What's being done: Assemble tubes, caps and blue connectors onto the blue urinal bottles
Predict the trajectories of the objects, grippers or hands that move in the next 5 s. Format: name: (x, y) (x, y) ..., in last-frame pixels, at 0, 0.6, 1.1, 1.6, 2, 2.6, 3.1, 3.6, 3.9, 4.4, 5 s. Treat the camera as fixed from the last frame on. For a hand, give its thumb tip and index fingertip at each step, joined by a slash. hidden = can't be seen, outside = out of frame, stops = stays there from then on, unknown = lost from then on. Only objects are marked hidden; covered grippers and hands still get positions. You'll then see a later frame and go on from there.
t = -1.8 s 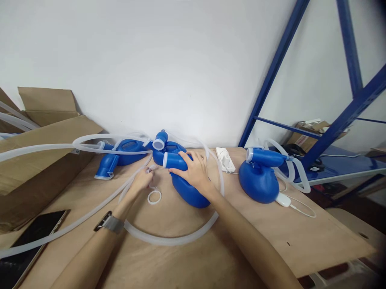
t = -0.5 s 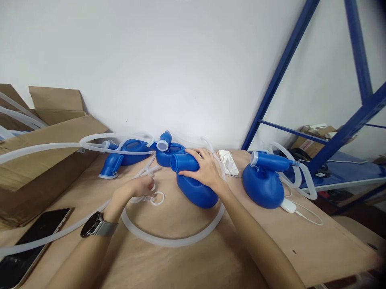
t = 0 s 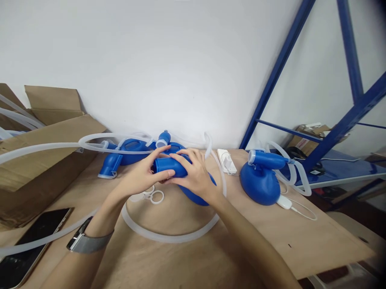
blue connector with handle: (171, 166) (156, 157) (155, 157) (152, 155) (151, 156) (157, 155) (160, 154) (159, 156) (161, 158) (156, 163) (142, 183)
translucent tube with end cap: (174, 239) (174, 238) (175, 239) (174, 239) (174, 239) (174, 239) (175, 238) (175, 238) (174, 238) (176, 240) (175, 221)
left hand: (173, 171)/(171, 147) (158, 167)/(157, 148) (158, 164)/(154, 147) (150, 142)/(143, 145) (145, 138)/(140, 145) (153, 142)/(147, 145) (159, 143)/(150, 145) (154, 142)/(150, 144) (156, 144)/(153, 148) (152, 150)/(145, 146) (144, 181)/(147, 172)
right hand: (166, 177)/(169, 153) (183, 156)/(180, 155) (182, 155)/(180, 154) (183, 154)/(178, 158) (183, 155)/(180, 161) (185, 154)/(181, 151) (191, 152)/(187, 148) (177, 162)/(180, 151) (177, 162)/(188, 160) (193, 151)/(216, 157) (185, 168)/(185, 162)

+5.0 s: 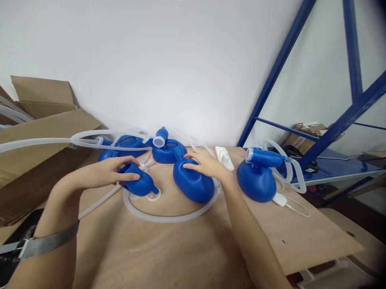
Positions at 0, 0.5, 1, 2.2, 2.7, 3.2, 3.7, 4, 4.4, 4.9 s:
blue connector with handle: (138, 181) (121, 162) (151, 165) (159, 158) (161, 158) (152, 155) (151, 169) (155, 177) stops
white plastic ring: (154, 195) (154, 195) (154, 195) (154, 195) (154, 195) (154, 195) (161, 190) (177, 157) (173, 157) (159, 154)
white plastic ring: (147, 187) (149, 187) (156, 160) (190, 149) (191, 150) (179, 151) (164, 171) (169, 174) hidden hidden
left hand: (140, 179)/(144, 169) (129, 155)/(128, 142) (161, 172)/(155, 127) (170, 172)/(164, 142) (172, 172)/(165, 140) (162, 166)/(159, 141) (159, 167)/(155, 162) (163, 175)/(161, 169) (171, 168)/(170, 155) (164, 155)/(162, 157)
right hand: (182, 165)/(183, 159) (152, 202)/(149, 191) (161, 160)/(155, 148) (199, 148)/(185, 133) (198, 148)/(180, 133) (177, 149)/(177, 131) (161, 195)/(158, 187) (174, 159)/(173, 155) (172, 155)/(176, 154) (182, 159)/(185, 153)

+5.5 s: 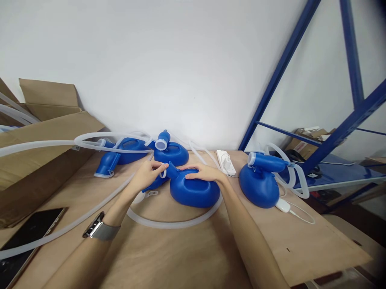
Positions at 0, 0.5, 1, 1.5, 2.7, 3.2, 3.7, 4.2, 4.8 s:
blue urinal bottle: (194, 187) (197, 189) (197, 192) (198, 193) (204, 190) (206, 188) (206, 188) (205, 194) (205, 194)
blue connector with handle: (156, 182) (156, 182) (156, 182) (156, 182) (156, 182) (156, 182) (164, 174) (152, 151) (199, 156)
white plastic ring: (163, 172) (165, 168) (166, 170) (170, 179) (176, 168) (176, 168) (176, 168) (176, 168) hidden
white plastic ring: hidden hidden hidden hidden hidden hidden hidden (163, 144) (200, 139)
translucent lid with tether: (139, 197) (139, 197) (139, 197) (139, 197) hidden (141, 187) (167, 187) (153, 169) (183, 183)
left hand: (171, 164)/(166, 172) (173, 167)/(168, 166) (174, 168)/(173, 170) (175, 167)/(178, 177) unknown
right hand: (184, 178)/(175, 169) (186, 183)/(178, 173) (188, 185)/(179, 176) (188, 188)/(179, 178) (194, 180)/(187, 172) (195, 177)/(188, 170) (195, 176)/(188, 170) (197, 164)/(192, 156) (192, 152)/(191, 139)

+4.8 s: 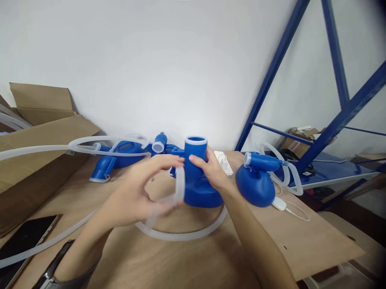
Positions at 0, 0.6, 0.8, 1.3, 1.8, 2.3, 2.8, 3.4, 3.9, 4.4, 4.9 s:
blue connector with handle: (195, 158) (180, 178) (185, 176) (191, 182) (196, 185) (200, 169) (199, 170) (193, 169) (198, 168) stops
translucent lid with tether: (180, 185) (171, 162) (172, 161) (175, 162) (178, 165) (194, 147) (193, 148) (194, 147) (194, 147) (193, 148) (192, 150)
left hand: (180, 199)/(183, 167) (174, 172)/(169, 161) (169, 170)/(175, 158) (175, 173)/(181, 153) (185, 183)/(187, 153) (170, 167)/(178, 166) (175, 170)/(182, 167) (170, 165)/(178, 163) (170, 163)/(174, 162) (174, 164)/(176, 165) (173, 166)/(177, 170)
right hand: (188, 153)/(188, 141) (168, 192)/(174, 139) (171, 188)/(172, 143) (177, 168)/(170, 144) (178, 170)/(172, 151) (192, 159)/(193, 139) (188, 162)/(192, 139) (188, 159)/(195, 139) (191, 157)/(194, 141) (191, 155)/(193, 142) (186, 158)/(193, 142)

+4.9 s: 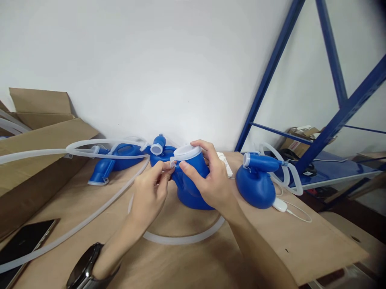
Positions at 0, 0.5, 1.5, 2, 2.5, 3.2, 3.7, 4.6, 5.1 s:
blue urinal bottle: (198, 198) (198, 198) (198, 198) (198, 198) (198, 191) (198, 193) (199, 198) stops
blue connector with handle: (192, 171) (189, 170) (159, 194) stops
translucent tube with end cap: (179, 240) (179, 240) (179, 238) (174, 237) (180, 236) (182, 234) (190, 253) (183, 247) (183, 248)
translucent lid with tether: (188, 152) (189, 150) (157, 179) (152, 178) hidden hidden hidden hidden hidden
left hand: (170, 168)/(174, 172) (172, 167)/(176, 167) (148, 180)/(148, 168) (155, 167)/(158, 162) (172, 180)/(170, 167) (174, 188)/(174, 171) (174, 178)/(175, 184) (176, 193)/(179, 178) (179, 195)/(177, 185)
right hand: (182, 160)/(189, 144) (185, 158)/(192, 143) (153, 189)/(161, 167) (172, 186)/(171, 176) (191, 188)/(181, 176) (192, 191)/(181, 179) (195, 199)/(181, 186) stops

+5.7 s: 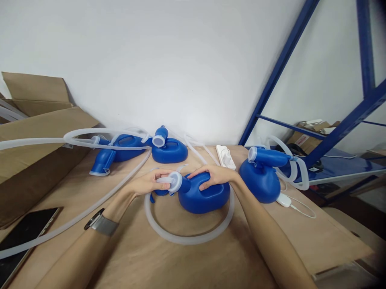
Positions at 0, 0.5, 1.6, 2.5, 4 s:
left hand: (173, 187)/(180, 175) (174, 189)/(182, 174) (182, 180)/(183, 182) (182, 181)/(183, 184) (184, 186)/(186, 184)

